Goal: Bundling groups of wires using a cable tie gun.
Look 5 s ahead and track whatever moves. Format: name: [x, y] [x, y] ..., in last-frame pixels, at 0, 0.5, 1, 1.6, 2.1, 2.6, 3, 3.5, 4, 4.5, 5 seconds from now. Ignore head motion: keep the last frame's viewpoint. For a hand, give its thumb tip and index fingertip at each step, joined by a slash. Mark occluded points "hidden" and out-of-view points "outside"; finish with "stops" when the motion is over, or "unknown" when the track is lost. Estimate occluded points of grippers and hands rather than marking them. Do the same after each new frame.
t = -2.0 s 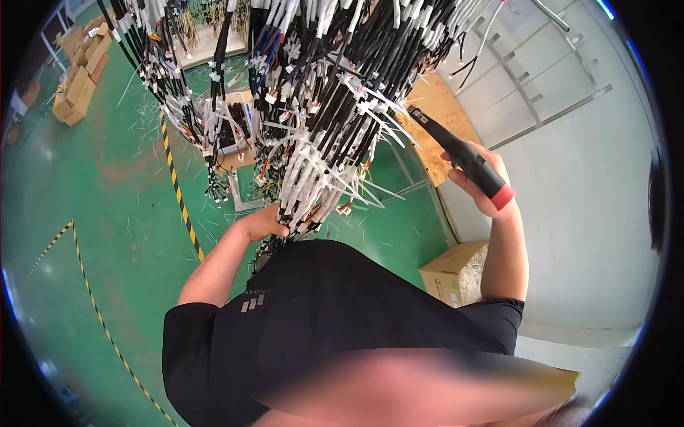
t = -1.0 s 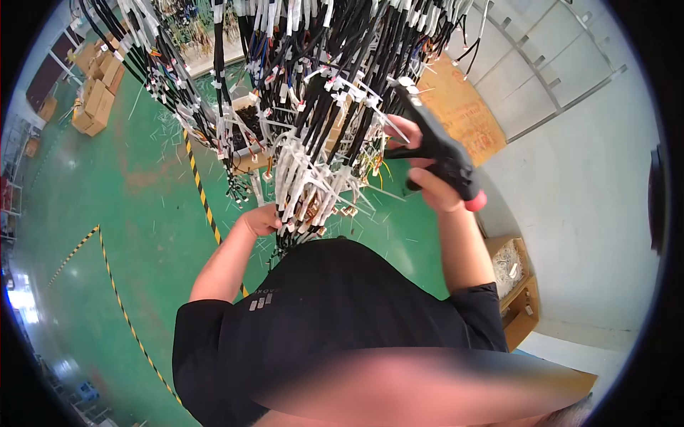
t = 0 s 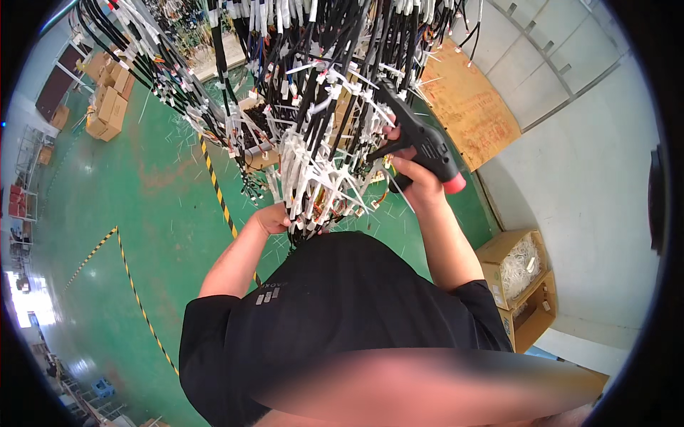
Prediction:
black cable tie gun with red cap: [423, 144] [465, 127] [439, 135] [441, 155] [432, 153] [440, 190] [416, 201] [433, 198] [432, 199] [416, 216] [417, 213]
bundle of black wires with white sleeves: [318, 160] [331, 151] [339, 151] [329, 154] [324, 154] [327, 151] [318, 153] [310, 160] [308, 165] [311, 158] [313, 154]
left hand: [288, 225]/[320, 208] [305, 225]/[322, 205] [312, 226]/[325, 204] [301, 226]/[322, 206] [297, 225]/[321, 206] [289, 221]/[319, 207] [281, 222]/[316, 212] stops
right hand: [400, 163]/[400, 126] [460, 147]/[443, 116] [447, 143]/[429, 116] [441, 150]/[440, 137] [442, 147]/[440, 135] [447, 193]/[445, 165] [430, 190]/[426, 168] [430, 210]/[422, 188] [424, 210]/[417, 189] [416, 218]/[409, 196] [419, 212]/[424, 197]

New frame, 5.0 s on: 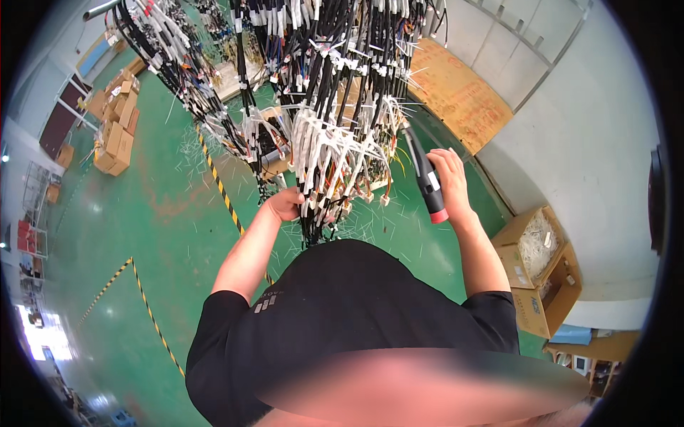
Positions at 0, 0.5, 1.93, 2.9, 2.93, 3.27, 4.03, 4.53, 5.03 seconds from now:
black cable tie gun with red cap: [425, 175] [389, 195] [406, 160] [415, 168] [415, 167] [410, 186] [425, 148] [419, 155] [413, 168]
left hand: [302, 198]/[332, 191] [297, 198]/[319, 189] [308, 200]/[325, 204] [308, 202]/[323, 202] [308, 202]/[323, 203] [307, 200]/[324, 199] [313, 199]/[331, 201] stops
right hand: [427, 174]/[428, 158] [380, 210]/[376, 193] [419, 147]/[407, 128] [417, 161]/[406, 141] [417, 163]/[409, 141] [410, 180]/[408, 157] [419, 170]/[411, 148] [418, 162]/[397, 138] [415, 166]/[419, 159]

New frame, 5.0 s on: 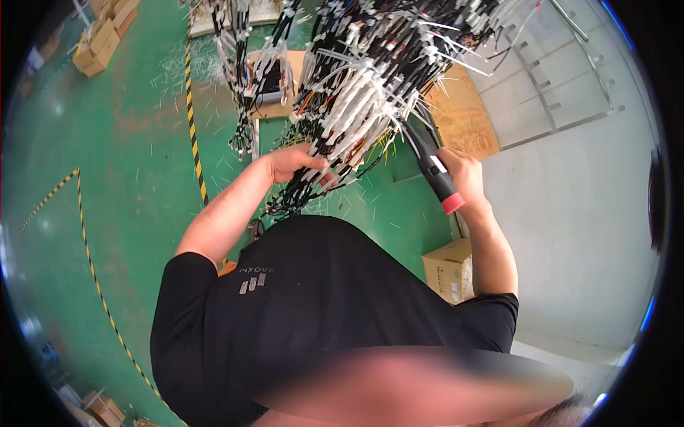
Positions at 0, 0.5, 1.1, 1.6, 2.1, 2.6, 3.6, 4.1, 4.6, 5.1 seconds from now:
black cable tie gun with red cap: [433, 168] [461, 151] [469, 149] [431, 154] [437, 161] [417, 148] [433, 164] [423, 162] [416, 160] [427, 174]
bundle of black wires with white sleeves: [363, 94] [349, 105] [336, 94] [334, 99] [334, 96] [336, 92] [341, 92] [347, 94] [347, 92] [352, 93]
left hand: [326, 163]/[336, 166] [312, 160]/[328, 167] [291, 152]/[308, 155] [315, 173]/[313, 138] [303, 171]/[312, 158] [296, 173]/[310, 159] [310, 175]/[315, 164] [314, 176]/[320, 166] stops
right hand: [436, 167]/[441, 162] [439, 159]/[440, 135] [453, 159]/[449, 138] [410, 158]/[407, 136] [416, 162]/[421, 142] [402, 154]/[402, 133] [417, 168]/[422, 144] [430, 149]/[431, 131] [422, 149]/[423, 130] [416, 170]/[421, 149]

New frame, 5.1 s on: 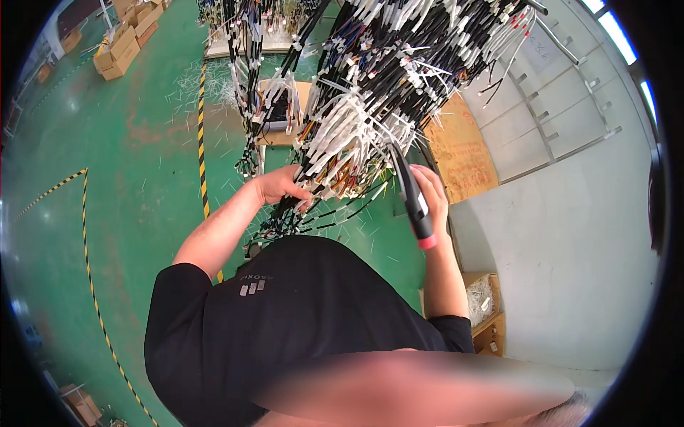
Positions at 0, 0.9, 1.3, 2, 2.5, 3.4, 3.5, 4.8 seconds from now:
black cable tie gun with red cap: [413, 197] [417, 217] [429, 181] [422, 198] [434, 191] [349, 224] [385, 221] [434, 157]
bundle of black wires with white sleeves: [347, 121] [352, 124] [353, 123] [357, 124] [355, 123] [348, 123] [342, 124] [363, 128]
left hand: [311, 198]/[317, 188] [326, 199]/[329, 174] [323, 193]/[324, 185] [326, 193]/[328, 172] [316, 170]/[327, 181] [322, 195]/[326, 170] [319, 188]/[321, 178] [333, 183]/[333, 186]
right hand: [403, 194]/[407, 173] [398, 214]/[412, 193] [415, 190]/[416, 164] [412, 193]/[421, 184] [417, 194]/[423, 170] [350, 221]/[345, 201] [370, 214]/[373, 196] [425, 169]/[425, 144]

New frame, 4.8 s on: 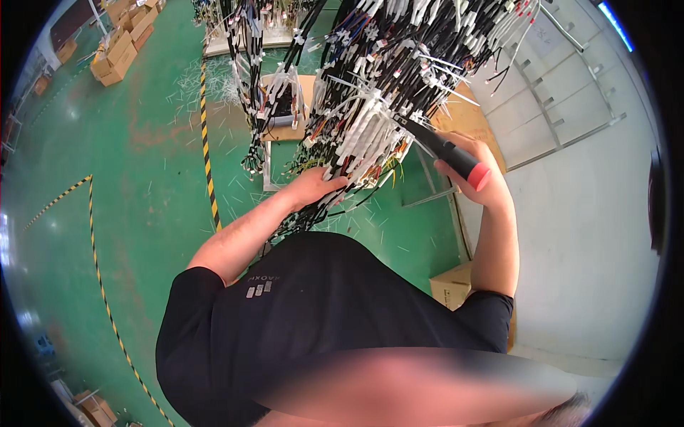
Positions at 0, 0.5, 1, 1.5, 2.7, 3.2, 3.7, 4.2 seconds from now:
black cable tie gun with red cap: [447, 153] [450, 132] [451, 126] [434, 144] [434, 148] [436, 169] [504, 126] [492, 116]
left hand: [344, 181]/[344, 183] [355, 183]/[346, 183] [357, 183]/[346, 183] [353, 170]/[346, 178] [355, 178]/[341, 176] [346, 175]/[339, 176] [347, 184]/[343, 183] [349, 185]/[344, 181]
right hand: [438, 166]/[437, 139] [441, 151]/[435, 132] [445, 152]/[432, 129] [434, 140]/[424, 124] [424, 161]/[422, 135] [432, 161]/[432, 137] [488, 137]/[487, 119] [477, 132]/[478, 122]

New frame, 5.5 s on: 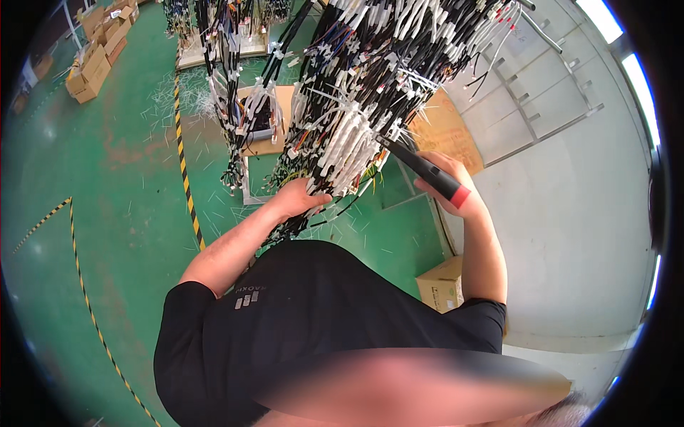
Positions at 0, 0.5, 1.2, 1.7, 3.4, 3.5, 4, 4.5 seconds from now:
black cable tie gun with red cap: [427, 172] [430, 160] [407, 178] [414, 198] [411, 164] [412, 164] [409, 178] [412, 184]
bundle of black wires with white sleeves: [351, 135] [353, 132] [358, 140] [344, 133] [334, 131] [335, 130] [341, 132] [341, 133]
left hand: [331, 199]/[324, 197] [324, 193]/[322, 193] [332, 205]/[325, 192] [318, 202]/[319, 197] [307, 201]/[313, 197] [307, 202]/[314, 196] [313, 205]/[320, 196] [313, 206]/[320, 197]
right hand: [418, 183]/[417, 158] [417, 176]/[416, 162] [393, 192]/[400, 164] [400, 189]/[410, 168] [394, 174]/[389, 154] [394, 174]/[389, 154] [388, 183]/[398, 178] [394, 187]/[398, 173]

